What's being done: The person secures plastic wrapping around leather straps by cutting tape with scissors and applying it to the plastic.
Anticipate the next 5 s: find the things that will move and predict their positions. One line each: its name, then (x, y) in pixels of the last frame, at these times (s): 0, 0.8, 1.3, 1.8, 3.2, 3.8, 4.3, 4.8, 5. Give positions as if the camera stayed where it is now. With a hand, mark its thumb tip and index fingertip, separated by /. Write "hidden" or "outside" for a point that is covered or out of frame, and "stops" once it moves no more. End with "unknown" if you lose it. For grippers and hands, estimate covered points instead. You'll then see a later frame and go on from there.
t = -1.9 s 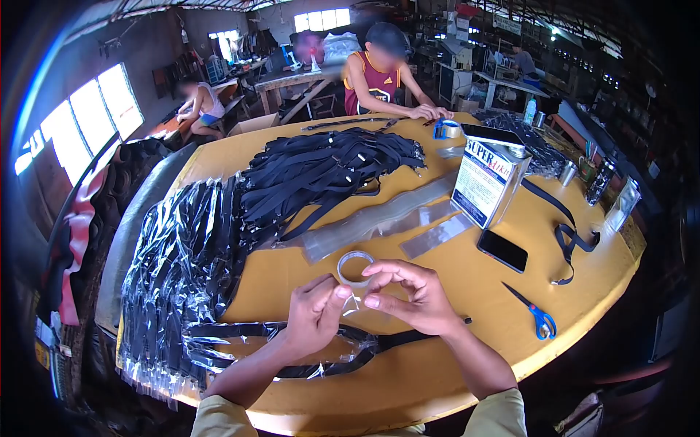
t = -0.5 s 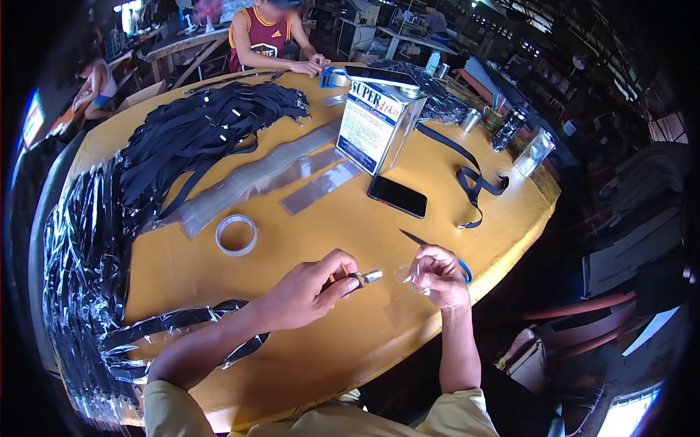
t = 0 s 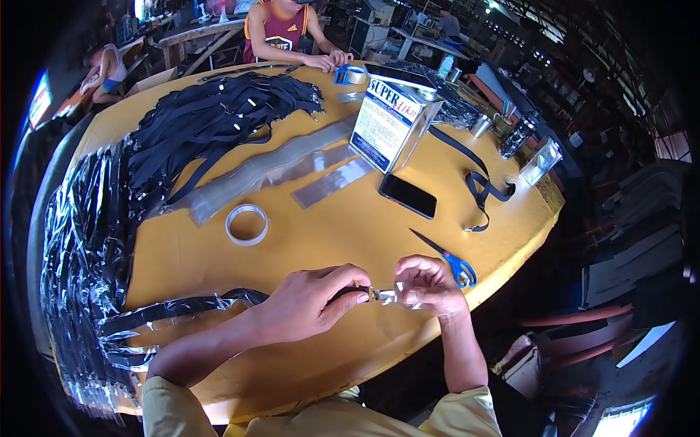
black Y-shaped strap with metal clip: (265, 302) (257, 301) (258, 303) (259, 304) (280, 322) (283, 317) (282, 321) (279, 325) (278, 326)
short clear plastic sleeve: (402, 295) (388, 311) (381, 310) (377, 315) (332, 321) (332, 320) (332, 329) (339, 323) (330, 323)
left hand: (362, 299)/(361, 283) (353, 301)/(351, 285) (353, 303)/(352, 279) (349, 320)/(338, 318) (279, 323)/(270, 318) (311, 343)/(310, 330) (315, 340)/(310, 337) (272, 315)/(269, 311) (268, 318)/(266, 316)
right hand: (404, 295)/(396, 267) (384, 306)/(374, 276) (379, 303)/(367, 270) (372, 314)/(358, 276) (339, 328)/(317, 296) (336, 322)/(319, 286) (341, 331)/(318, 294) (341, 329)/(319, 293) (323, 321)/(311, 291)

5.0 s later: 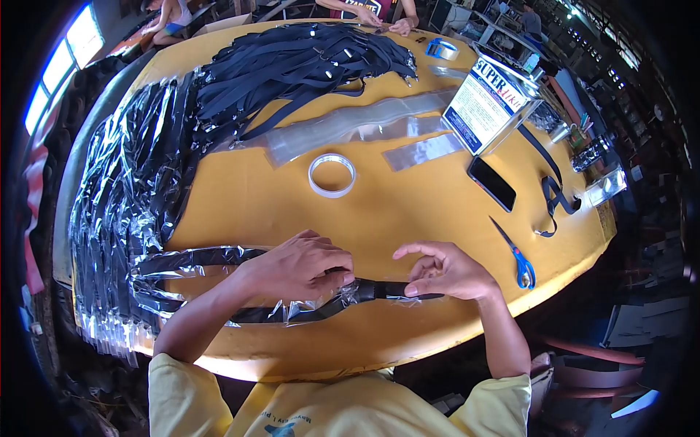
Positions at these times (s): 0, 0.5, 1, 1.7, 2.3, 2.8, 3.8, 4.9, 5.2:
roll of clear tape: (331, 175) (331, 175) (331, 175) (331, 175) (331, 175) (331, 175) (331, 175) (347, 181) (344, 205)
black Y-shaped strap with metal clip: (352, 290) (352, 290) (349, 289) (353, 281) (350, 272) (350, 277) (345, 278) (341, 272) (341, 272)
short clear plastic sleeve: (409, 296) (392, 295) (382, 292) (386, 285) (408, 269) (416, 264) (387, 271) (394, 277) (394, 277)
left hand: (345, 280)/(342, 277) (343, 281)/(340, 276) (341, 274)/(336, 274) (350, 286)/(342, 277) (349, 275)/(347, 262) (336, 295)/(342, 277) (322, 297)/(345, 281) (347, 206)/(355, 157) (348, 234)/(347, 176)
right hand: (405, 293)/(395, 258) (384, 295)/(374, 258) (373, 292)/(364, 255) (383, 291)/(370, 256) (453, 277)/(450, 253) (377, 285)/(373, 272) (413, 261)/(415, 252) (373, 198)/(390, 168) (373, 209)/(384, 179)

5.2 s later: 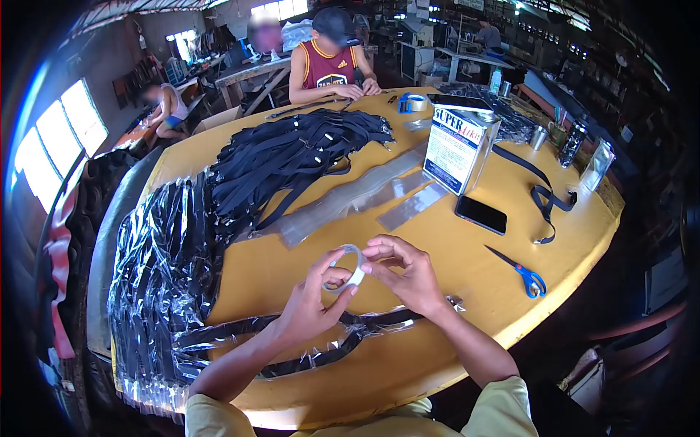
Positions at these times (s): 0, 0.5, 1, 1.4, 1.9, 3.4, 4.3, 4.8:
roll of clear tape: (345, 269) (350, 287) (344, 281) (355, 303) (376, 310) (342, 306) (337, 316) (333, 316)
blue-handled scissors: (521, 270) (521, 270) (521, 270) (521, 270) (521, 270) (443, 289) (460, 278) (499, 276)
small piece of clear tape: hidden hidden hidden hidden hidden (345, 279) (334, 255) (347, 272)
left hand: (351, 290)/(338, 246) (353, 312)/(339, 264) (355, 297)/(346, 256) (365, 307)/(360, 273) (379, 311)/(384, 274) (339, 309)/(346, 266) (335, 312)/(327, 248) (350, 323)/(319, 257)
right hand: (366, 267)/(370, 242) (367, 265)/(364, 249) (370, 271)/(359, 246) (379, 266)/(365, 220) (396, 263)/(400, 210) (474, 325)/(460, 281) (480, 306)/(478, 277) (505, 277)/(507, 264)

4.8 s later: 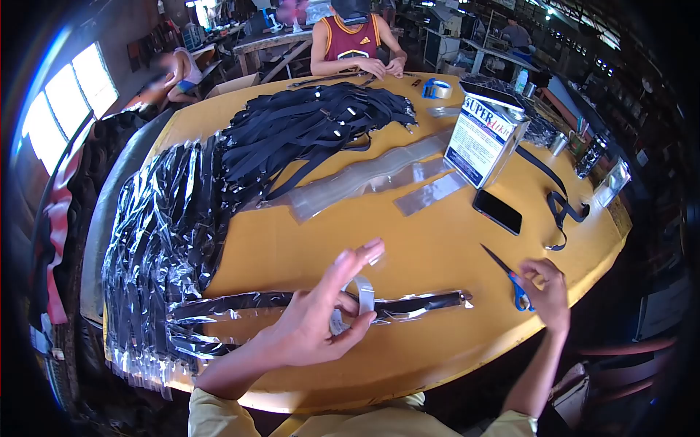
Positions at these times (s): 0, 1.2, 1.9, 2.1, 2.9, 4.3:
roll of clear tape: (354, 304) (284, 333) hidden hidden hidden (288, 342)
black Y-shaped strap with metal clip: (378, 312) (366, 310) (358, 316) (358, 317) (361, 311) (363, 300)
short clear plastic sleeve: (427, 303) (384, 311) hidden hidden (384, 316) (408, 294)
small piece of clear tape: (375, 257) (300, 292) hidden hidden hidden hidden
left hand: (368, 312)/(350, 238) (283, 339)/(263, 257) (309, 380)/(348, 334) (312, 374)/(349, 330) (322, 361)/(357, 320) (325, 355)/(361, 315)
right hand: (519, 279)/(522, 266) (380, 307)/(362, 285) (375, 309)/(343, 297) (376, 309)/(343, 297) (368, 307)/(347, 278) (363, 300)/(363, 286)

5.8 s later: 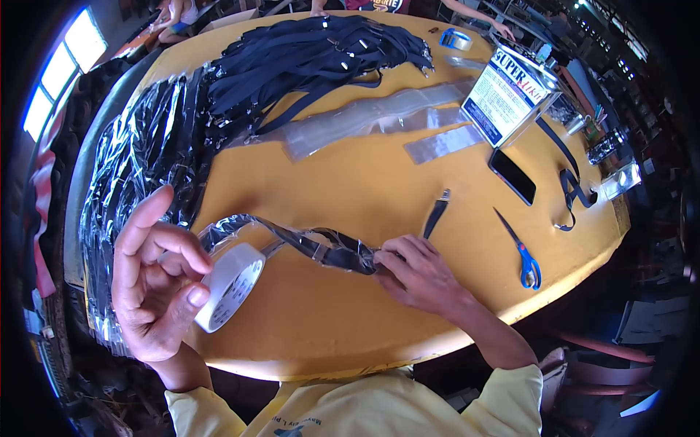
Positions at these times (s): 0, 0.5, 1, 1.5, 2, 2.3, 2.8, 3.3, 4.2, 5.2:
roll of clear tape: (231, 287) (369, 252) (387, 253) (399, 254) (379, 239) (376, 248) (388, 280) (399, 269) (387, 265) (404, 280)
blue-handled scissors: (522, 249) (522, 249) (522, 249) (522, 249) (522, 249) (522, 249) (522, 249) (520, 249) (526, 248) (488, 277)
black Y-shaped strap with metal clip: (363, 259) (375, 265) (370, 276) stops
short clear plastic sleeve: (434, 221) (458, 250) (481, 262) stops
left hand: (209, 289)/(159, 188) (358, 261)/(345, 180) (370, 271)/(371, 219) (385, 289)/(399, 230) (381, 263)/(382, 200) (381, 257)/(378, 210) (398, 269)/(390, 208) (407, 264)/(407, 211) (398, 262)/(410, 218) (408, 277)/(405, 184)
right hand: (380, 279)/(381, 258) (383, 302)/(390, 269) (419, 260)/(426, 238) (419, 248)/(437, 222) (413, 251)/(425, 222) (403, 250)/(414, 214) (421, 198)/(444, 129) (531, 275)/(535, 260) (536, 274)/(533, 246) (518, 317)/(508, 273)

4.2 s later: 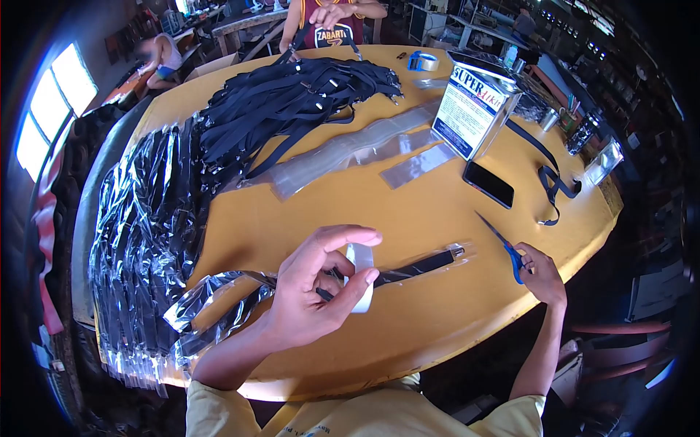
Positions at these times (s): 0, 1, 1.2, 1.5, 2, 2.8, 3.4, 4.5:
roll of clear tape: (360, 277) (374, 289) (375, 290) (375, 289) (365, 290) (367, 305) (362, 304) (382, 328)
blue-handled scissors: (510, 249) (463, 279) (460, 274) (458, 274) (472, 265) (503, 253) stops
small piece of clear tape: hidden (385, 259) (386, 259) (386, 258) (371, 217) (365, 207) (373, 234) (375, 263)
left hand: (368, 274)/(370, 234) (381, 286)/(361, 208) (381, 287)/(364, 210) (382, 287)/(365, 208) (373, 279)/(339, 190) (374, 302)/(332, 194) (374, 312)/(364, 229) (339, 305)/(345, 287)
right hand: (523, 272)/(516, 246) (497, 312)/(478, 272) (496, 303)/(476, 268) (494, 301)/(475, 268) (495, 300)/(485, 259) (418, 272)/(424, 235) (392, 246)/(411, 208) (383, 274)/(372, 250)

